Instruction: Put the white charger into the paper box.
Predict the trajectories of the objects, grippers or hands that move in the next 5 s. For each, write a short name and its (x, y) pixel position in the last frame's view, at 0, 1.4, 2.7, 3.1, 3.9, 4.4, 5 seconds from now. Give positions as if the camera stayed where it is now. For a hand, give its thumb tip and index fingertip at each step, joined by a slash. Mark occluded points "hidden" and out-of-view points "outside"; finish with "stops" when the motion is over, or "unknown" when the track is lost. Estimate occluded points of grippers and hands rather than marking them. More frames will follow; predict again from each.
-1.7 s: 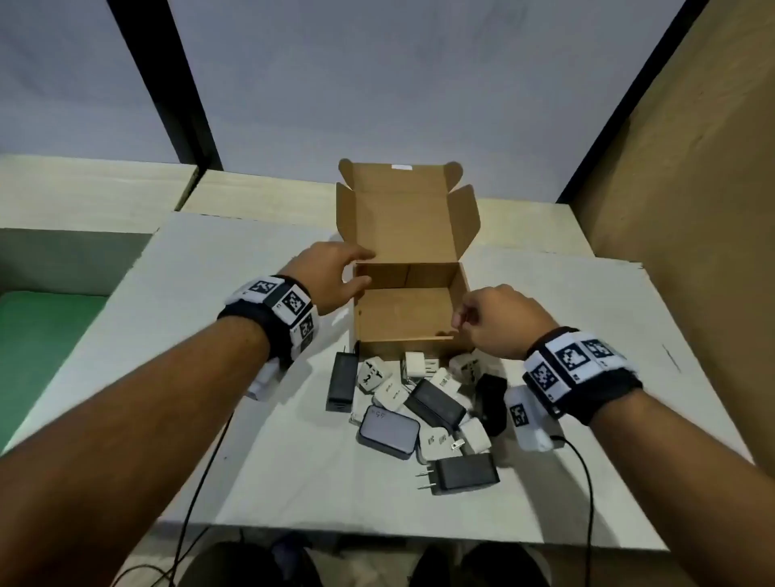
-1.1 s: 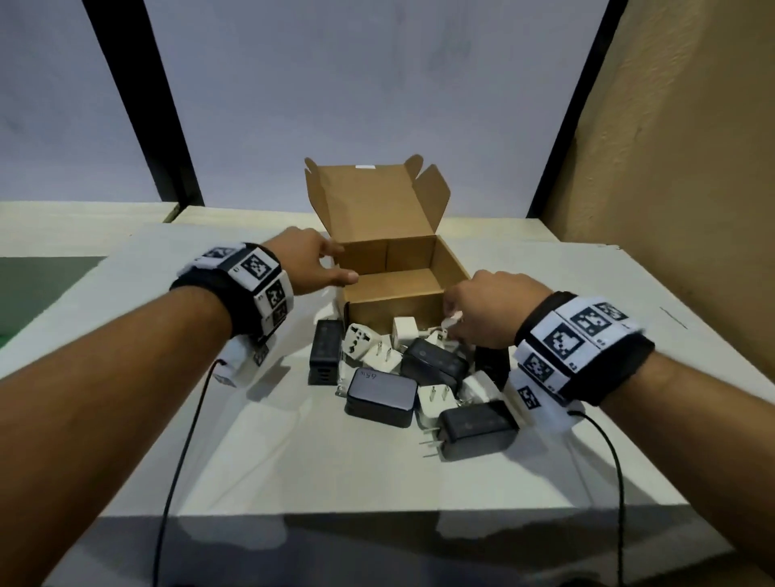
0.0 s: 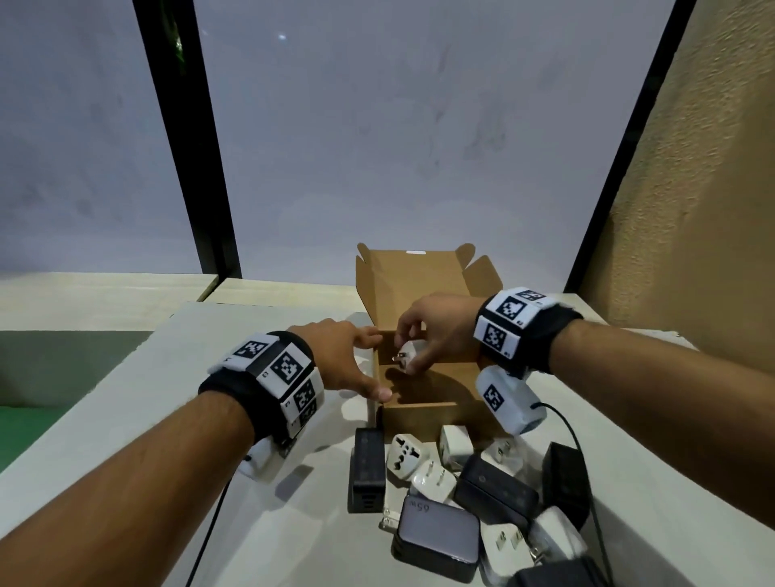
white cube charger: (409, 356) (390, 366) stops
white cube charger: (505, 456) (505, 456) (438, 348) (418, 371) stops
white cube charger: (455, 445) (455, 445) (455, 445) (455, 445) (455, 445) (455, 445) (480, 441)
right hand: (403, 372)/(396, 350) (430, 374)/(399, 363) (441, 360)/(438, 337) (416, 372)/(426, 352) (420, 384)/(440, 380) (440, 379)/(451, 384) (488, 458)/(468, 423)

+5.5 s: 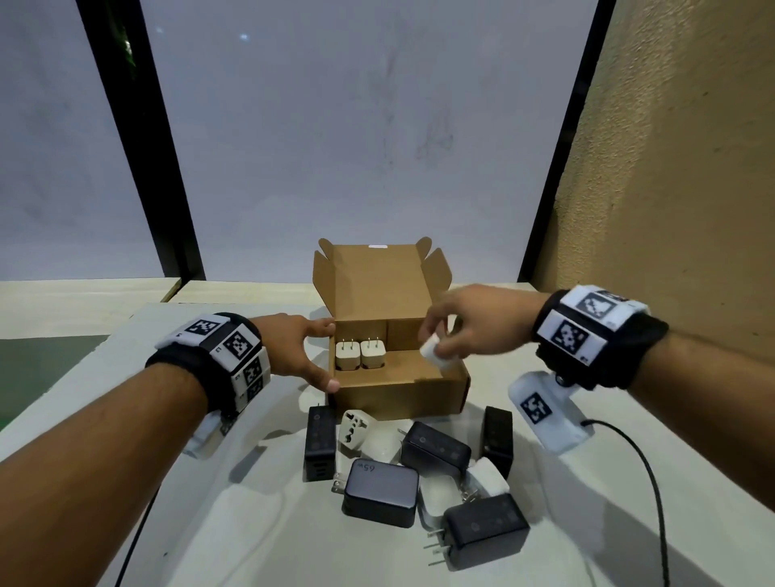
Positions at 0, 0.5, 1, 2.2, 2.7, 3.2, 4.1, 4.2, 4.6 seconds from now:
white cube charger: (435, 351) (408, 352) (405, 360) (395, 351) stops
white cube charger: (381, 443) (381, 443) (381, 443) (381, 443) (377, 446) (377, 427) (422, 362) (418, 362) (415, 369)
right hand: (429, 348)/(422, 339) (412, 363)/(400, 344) (414, 343)/(408, 335) (411, 348)/(406, 339) (373, 450)/(366, 438) (386, 405)/(364, 403) (422, 348)/(413, 345) (419, 344)/(411, 338) (420, 368)/(415, 358)

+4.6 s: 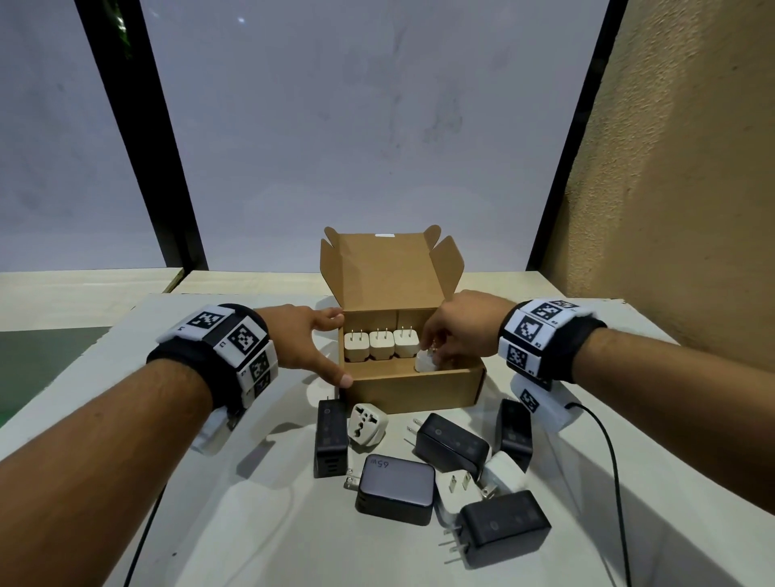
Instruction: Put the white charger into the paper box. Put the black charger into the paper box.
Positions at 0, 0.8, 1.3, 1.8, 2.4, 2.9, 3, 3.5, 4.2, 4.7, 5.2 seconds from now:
white cube charger: (426, 361) (430, 346) (437, 351) (430, 344) stops
black charger: (513, 432) (513, 432) (513, 432) (513, 432) (513, 432) (512, 441) (522, 437) (411, 325) (366, 362) (358, 363) (357, 363)
right hand: (432, 359)/(426, 349) (441, 348)/(435, 338) (429, 338)/(433, 334) (436, 336)/(433, 332) (444, 333)/(439, 331) (479, 408)/(492, 405) (486, 409)/(492, 407) (389, 303)/(397, 303) (346, 351)/(363, 357) (358, 356)/(358, 350) (434, 434)/(421, 415)

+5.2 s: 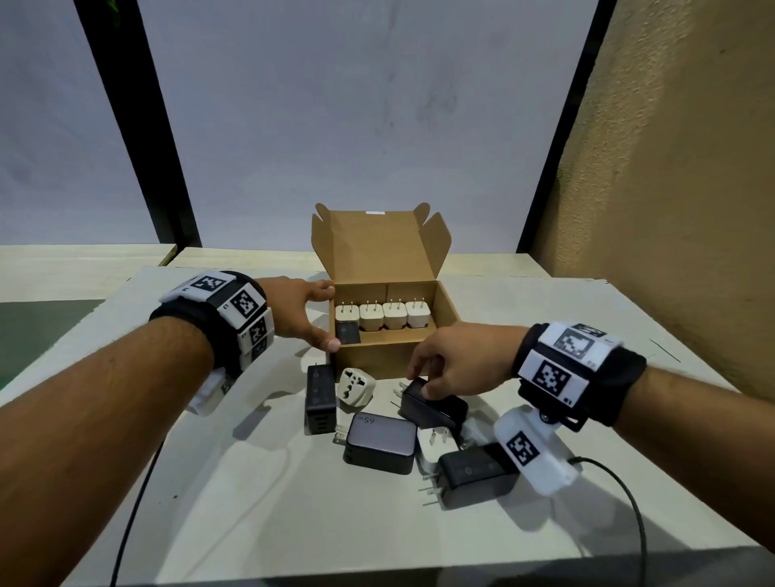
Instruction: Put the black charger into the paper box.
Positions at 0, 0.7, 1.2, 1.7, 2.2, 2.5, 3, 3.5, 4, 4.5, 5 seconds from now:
black charger: (432, 407) (398, 302) (374, 333) stops
black charger: (477, 474) (477, 474) (477, 474) (477, 474) (477, 474) (475, 477) (440, 385) (403, 325) (393, 332) stops
dark grey 65W charger: (380, 442) (380, 442) (380, 442) (380, 442) (380, 442) (380, 442) (380, 442) (380, 442) (380, 442) (370, 444) (437, 339)
right hand: (417, 394)/(406, 379) (380, 286)/(384, 285) (356, 323)/(372, 326) (364, 330)/(368, 311) (459, 405)/(458, 388) (474, 494)/(454, 450) (429, 379)/(427, 353) (383, 309)/(387, 310) (389, 328)/(388, 312) (377, 495)/(340, 419) (434, 365)/(416, 341)

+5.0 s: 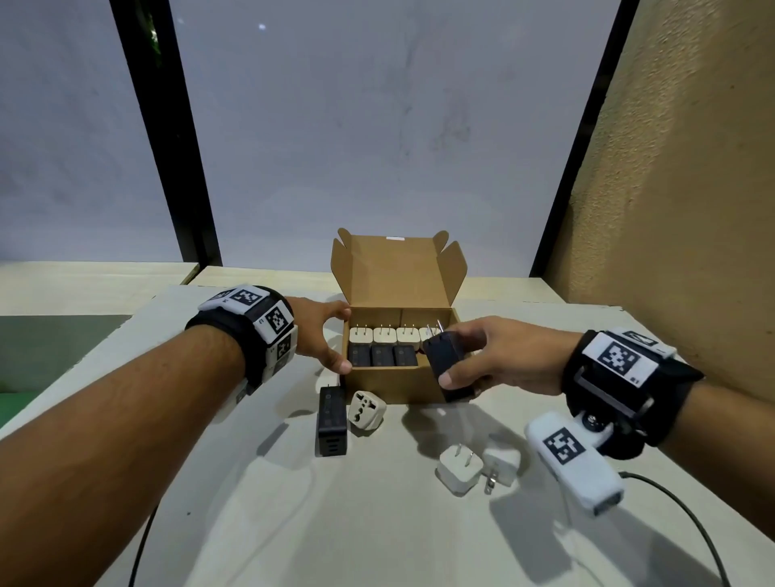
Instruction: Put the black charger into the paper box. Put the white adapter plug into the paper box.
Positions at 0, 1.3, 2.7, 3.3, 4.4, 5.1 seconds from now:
dark grey 65W charger: (448, 364) (425, 351) stops
black multi-port charger: (332, 420) (332, 420) (360, 463) (445, 315) (450, 353) (452, 356)
right hand: (444, 391)/(427, 366) (403, 362)/(425, 357) (344, 475)/(326, 432) (436, 319)/(433, 292) (437, 360)/(440, 345) (511, 479)/(479, 436)

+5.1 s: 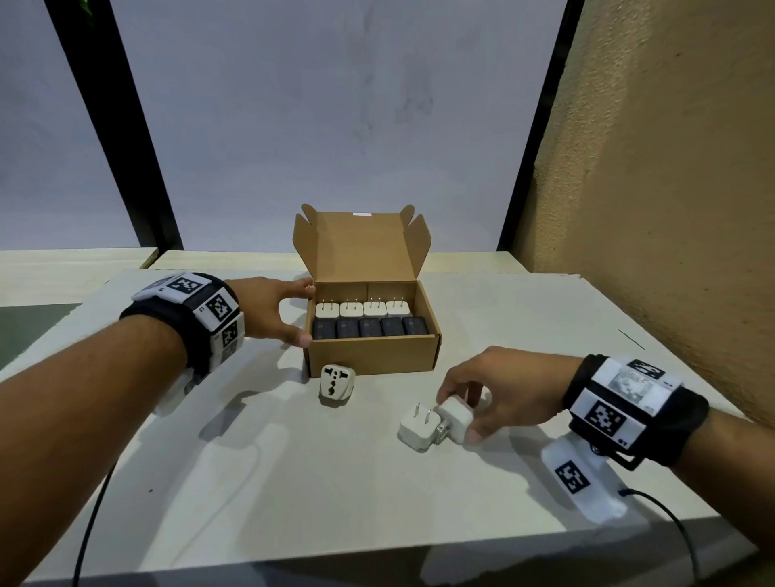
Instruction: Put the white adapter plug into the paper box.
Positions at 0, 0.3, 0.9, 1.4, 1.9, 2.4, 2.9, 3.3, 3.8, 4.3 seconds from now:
white adapter plug: (455, 418) (457, 313) (331, 301) (329, 302) (328, 305) stops
white adapter plug: (419, 428) (419, 428) (419, 428) (419, 428) (419, 428) (419, 428) (413, 424) (408, 326) (380, 291) (366, 283)
right hand: (469, 435)/(441, 398) (455, 342)/(457, 307) (329, 308)/(327, 288) (326, 307)/(327, 290) (325, 310)/(326, 292) (361, 320)/(360, 311) (416, 457)/(391, 413) (401, 355)/(387, 322) (375, 283)/(360, 269) (357, 278)/(351, 270)

